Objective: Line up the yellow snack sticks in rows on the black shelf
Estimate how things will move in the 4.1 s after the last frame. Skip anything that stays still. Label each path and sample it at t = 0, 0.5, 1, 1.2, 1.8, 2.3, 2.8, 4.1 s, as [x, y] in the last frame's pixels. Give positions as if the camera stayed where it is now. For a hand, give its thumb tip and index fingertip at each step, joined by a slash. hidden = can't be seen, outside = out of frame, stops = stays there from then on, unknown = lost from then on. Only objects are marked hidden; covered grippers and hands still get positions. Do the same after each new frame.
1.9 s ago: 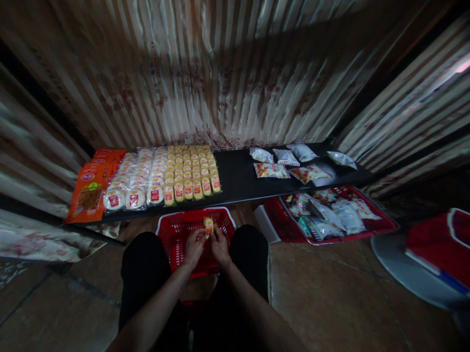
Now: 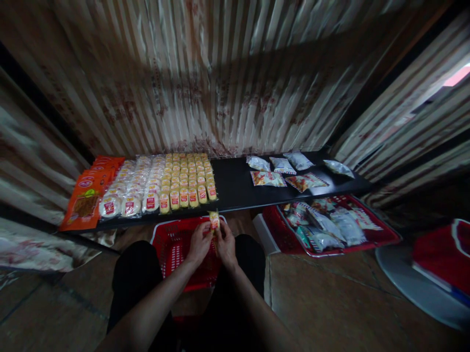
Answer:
yellow snack stick with red label: [214, 221] [218, 218] [216, 211] [216, 204] [215, 197] [213, 195] [213, 196] [212, 190]
left hand: [210, 234]/[213, 224] [213, 232]/[216, 222] [211, 224]/[215, 216] [210, 219]/[214, 209] [213, 215]/[217, 202] [210, 212]/[213, 199] [209, 216]/[215, 202] [210, 219]/[214, 205]
right hand: [217, 227]/[217, 220] [219, 225]/[220, 217] [219, 218]/[219, 210] [218, 212]/[219, 204] [219, 204]/[219, 195] [217, 202]/[216, 194] [218, 203]/[216, 195] [210, 190]/[214, 184]

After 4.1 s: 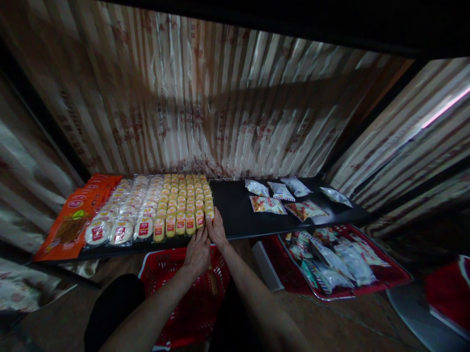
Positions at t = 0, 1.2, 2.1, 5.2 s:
left hand: [207, 249]/[211, 233] [205, 251]/[211, 231] [205, 252]/[212, 235] [184, 305]/[189, 304]

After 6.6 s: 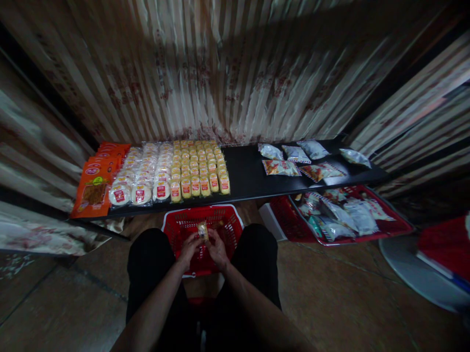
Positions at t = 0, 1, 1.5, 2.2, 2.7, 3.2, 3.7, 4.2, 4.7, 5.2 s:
yellow snack stick with red label: [203, 231] [205, 234] [203, 241] [200, 234] [198, 233] [202, 234] [205, 231] [210, 226] [217, 211] [219, 192]
left hand: [201, 238]/[200, 233] [203, 242]/[201, 233] [198, 242]/[196, 230] [199, 238]/[195, 235] [197, 239]/[196, 235] [198, 240]/[197, 235] [200, 238]/[201, 233] [206, 234]/[206, 228] [213, 221]/[214, 213] [216, 203]/[216, 192]
right hand: [206, 239]/[206, 232] [209, 238]/[210, 227] [207, 235]/[207, 235] [205, 238]/[208, 239] [203, 240]/[201, 238] [206, 239]/[206, 236] [206, 238]/[209, 234] [210, 234]/[213, 228] [217, 220]/[220, 213] [221, 200]/[223, 194]

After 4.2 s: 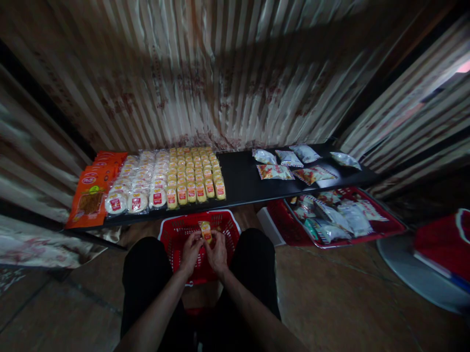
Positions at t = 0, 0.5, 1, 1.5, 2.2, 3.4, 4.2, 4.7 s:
yellow snack stick with red label: [206, 232] [213, 217] [214, 197] [212, 194] [212, 192] stops
left hand: [203, 240]/[202, 234] [209, 226]/[210, 219] [211, 209]/[211, 198] [210, 207]/[210, 194] [208, 210]/[215, 199] [210, 204]/[213, 196] [211, 200]/[214, 193] [213, 200]/[215, 193]
right hand: [207, 240]/[209, 234] [213, 226]/[216, 219] [216, 205]/[219, 200] [216, 202]/[217, 196] [217, 201]/[217, 195] [223, 185]/[227, 177] [222, 182]/[226, 178] [223, 179]/[226, 177]

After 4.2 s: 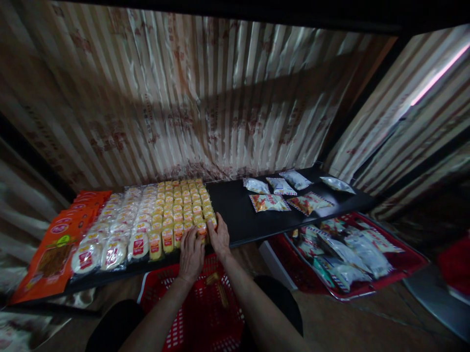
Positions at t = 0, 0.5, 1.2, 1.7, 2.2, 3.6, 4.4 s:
left hand: [200, 244]/[204, 234] [202, 244]/[204, 235] [200, 243]/[203, 232] [201, 244]/[204, 232] [203, 244]/[205, 231] [204, 244]/[206, 235] [206, 246]/[213, 235]
right hand: [212, 220]/[217, 213] [213, 217]/[217, 212] [209, 218]/[212, 211] [207, 219]/[214, 209] [208, 219]/[213, 209] [211, 216]/[215, 209] [219, 213]/[217, 209]

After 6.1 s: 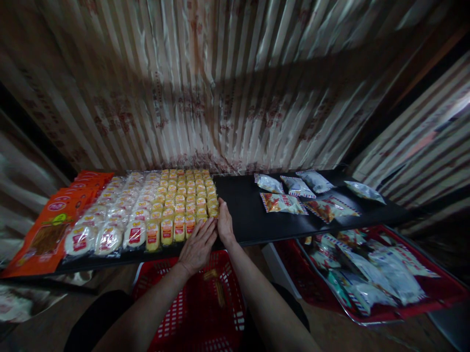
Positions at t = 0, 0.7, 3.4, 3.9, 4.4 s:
yellow snack stick with red label: [220, 293] [220, 293] [185, 290] [182, 293] [181, 301]
left hand: [210, 242]/[220, 230] [212, 243]/[218, 231] [185, 293]/[186, 293] [181, 296]/[182, 291] [178, 306]/[181, 297]
right hand: [225, 203]/[219, 199] [228, 208]/[223, 204] [185, 277]/[189, 280] unknown

